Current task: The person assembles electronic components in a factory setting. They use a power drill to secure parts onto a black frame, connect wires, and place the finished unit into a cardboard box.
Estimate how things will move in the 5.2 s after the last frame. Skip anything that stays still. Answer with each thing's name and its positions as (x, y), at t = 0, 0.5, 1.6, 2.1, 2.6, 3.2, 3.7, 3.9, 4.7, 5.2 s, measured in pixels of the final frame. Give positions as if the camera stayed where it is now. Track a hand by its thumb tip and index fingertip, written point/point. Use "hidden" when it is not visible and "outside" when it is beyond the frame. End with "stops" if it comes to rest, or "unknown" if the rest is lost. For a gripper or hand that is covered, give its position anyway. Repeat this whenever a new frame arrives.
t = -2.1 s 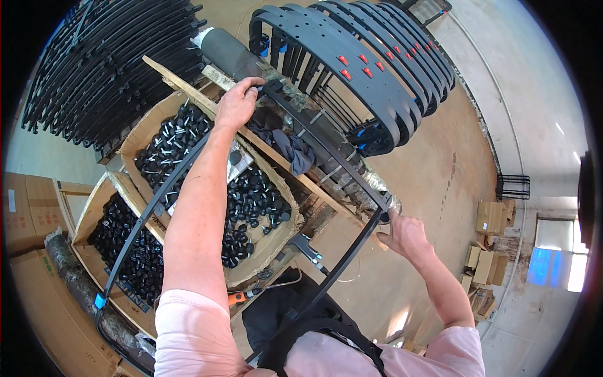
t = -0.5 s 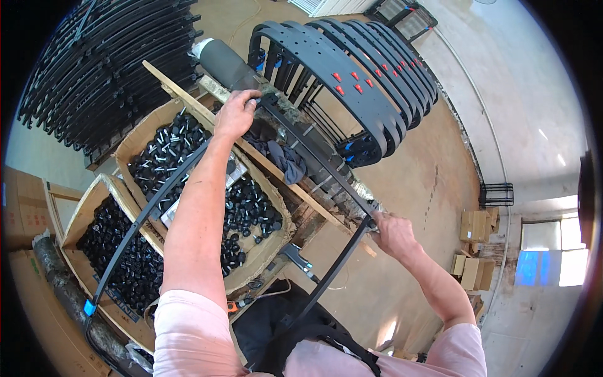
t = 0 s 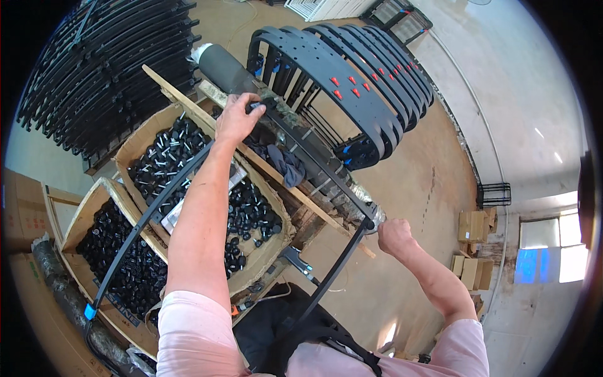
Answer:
black tubular frame with blue clips: (226, 242) (224, 252) (208, 269) (202, 297) (203, 294) (201, 280) stops
black threaded knob foot: hidden hidden hidden hidden hidden hidden hidden (148, 174) (233, 283) (201, 265)
black threaded knob foot: hidden hidden hidden hidden hidden hidden hidden (146, 180) (219, 294) (211, 350)
left hand: (258, 107)/(255, 99) (268, 112)/(245, 83) (263, 112)/(249, 110) (257, 108)/(250, 104) (259, 107)/(255, 105) (145, 176)/(142, 176) (144, 172)/(140, 168) (152, 182)/(150, 177) (231, 288)/(225, 290) (216, 355)/(205, 341)
right hand: (380, 232)/(382, 225) (366, 220)/(379, 229) (365, 223)/(376, 221) (361, 221)/(374, 219) (363, 217)/(379, 217) (368, 222)/(378, 221) (368, 223)/(378, 223) (368, 223)/(377, 220) (241, 295)/(221, 279) (206, 279)/(195, 264)

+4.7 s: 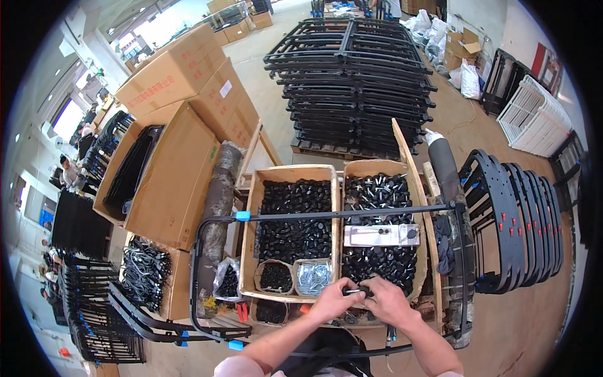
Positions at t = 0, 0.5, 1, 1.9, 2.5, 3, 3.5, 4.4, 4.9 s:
black threaded knob foot: (366, 291) (360, 265) (343, 206) (332, 203) (330, 201) (333, 205) (337, 200) (342, 201) (344, 203)
black threaded knob foot: (348, 291) (295, 315) (267, 344) (306, 357) (330, 357) (346, 348) (347, 345) stops
left hand: (360, 294)/(352, 293) (295, 320)/(299, 307) (272, 349)/(268, 336) (311, 362)/(307, 350) (337, 365)/(339, 354) (338, 355)/(348, 343) (340, 353)/(347, 344) (343, 353)/(353, 343) (347, 351)/(349, 338)
right hand: (363, 300)/(364, 282) (355, 275)/(356, 262) (347, 211)/(340, 202) (334, 205)/(337, 200) (332, 204)/(331, 198) (341, 207)/(335, 203) (332, 194)/(343, 188) (330, 194)/(346, 187) (346, 207)/(350, 187)

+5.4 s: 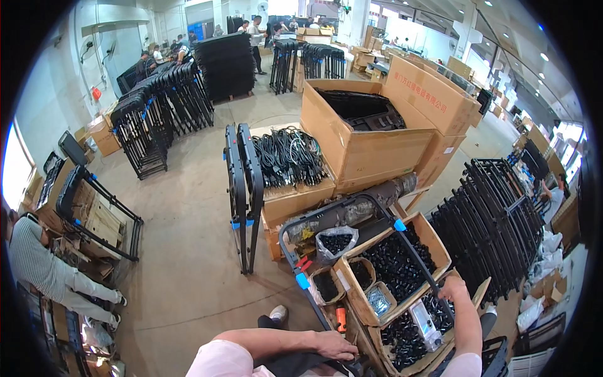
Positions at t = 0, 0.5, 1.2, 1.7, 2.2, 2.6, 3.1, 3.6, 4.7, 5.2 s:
black power cord: hidden hidden hidden hidden hidden hidden hidden hidden (277, 159) (282, 148)
left hand: (353, 359)/(356, 354) (346, 366)/(355, 352) (344, 368)/(355, 362) (343, 369)/(352, 357) (344, 368)/(356, 362) (351, 373)/(352, 358) (353, 348)/(377, 341) (291, 158)/(286, 157) (287, 152)/(285, 158) (284, 135)/(284, 140)
right hand: (441, 295)/(449, 289) (447, 286)/(452, 284) (447, 290)/(448, 290) (448, 289)/(449, 288) (447, 292)/(448, 290) (435, 288)/(441, 282) (432, 291)/(441, 285) (349, 359)/(358, 359) outside (354, 373)/(364, 368)

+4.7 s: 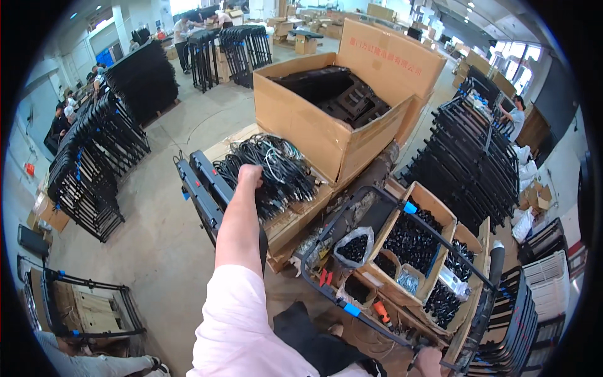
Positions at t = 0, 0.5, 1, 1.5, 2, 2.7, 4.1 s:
black power cord: (253, 176) (256, 163) (249, 124) (259, 87) (252, 86) (300, 120) (391, 319)
left hand: (262, 164)/(261, 171) (254, 147)/(255, 152) (242, 111)/(251, 113) (256, 78)/(266, 76) (251, 65)/(256, 75) (312, 116)/(319, 126) (402, 315)/(391, 328)
right hand: (419, 359)/(422, 356) (416, 356)/(421, 347) (419, 354)/(420, 350) (418, 357)/(420, 353) (410, 353)/(418, 342) (411, 342)/(419, 333) (475, 270)/(469, 264)

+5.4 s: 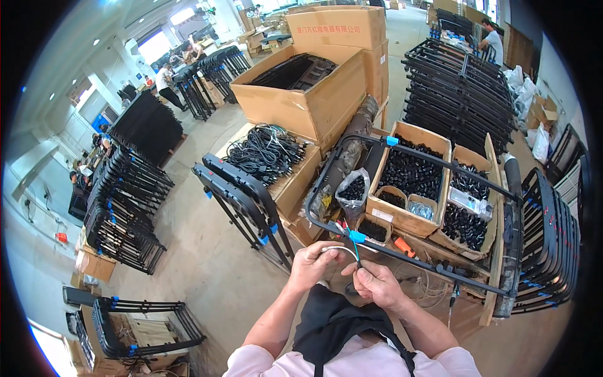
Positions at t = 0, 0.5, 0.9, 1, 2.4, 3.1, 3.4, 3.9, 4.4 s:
black power cord: (358, 269) (338, 267) (327, 258) (325, 261) (324, 254) (325, 247) (320, 250) (322, 244) (330, 239)
left hand: (337, 254)/(340, 241) (325, 236)/(337, 235) (319, 238)/(328, 244) (319, 240)/(327, 246) (329, 238)/(331, 244) (319, 235)/(318, 235) (314, 262)/(317, 257) (318, 260)/(319, 268) (318, 254)/(322, 258)
right hand: (361, 270)/(345, 274) (342, 264)/(333, 268) (324, 263)/(325, 267) (323, 265)/(324, 267) (323, 256)/(326, 259) (324, 253)/(325, 258) (323, 240)/(321, 248) (334, 226)/(343, 233) (359, 207)/(355, 212)

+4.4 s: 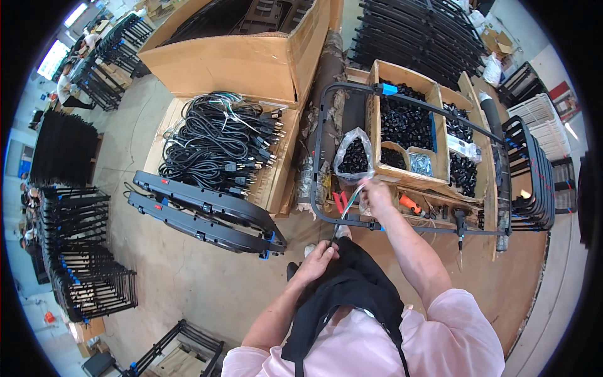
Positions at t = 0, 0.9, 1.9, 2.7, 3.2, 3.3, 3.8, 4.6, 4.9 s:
black power cord: (339, 226) (331, 207) (335, 212) (337, 209) (339, 212) (339, 213) (336, 214) (336, 225) (334, 227)
small black strain relief clip: hidden hidden hidden (359, 152) (370, 223) (369, 241) (337, 230) hidden hidden
left hand: (332, 248)/(335, 249) (331, 231)/(335, 232) (335, 229)/(337, 231) (338, 226)/(340, 228) (338, 227)/(340, 229) (339, 228)/(340, 230) (335, 226)/(333, 227) (335, 235)/(334, 231) (333, 236)/(332, 231)
right hand: (362, 179)/(357, 184) (325, 175)/(330, 181) (363, 156)/(361, 154) (361, 156)/(359, 152) (375, 220)/(371, 217) (372, 239)/(370, 239) (341, 227)/(338, 228) (339, 235)/(329, 227) (335, 232)/(332, 227)

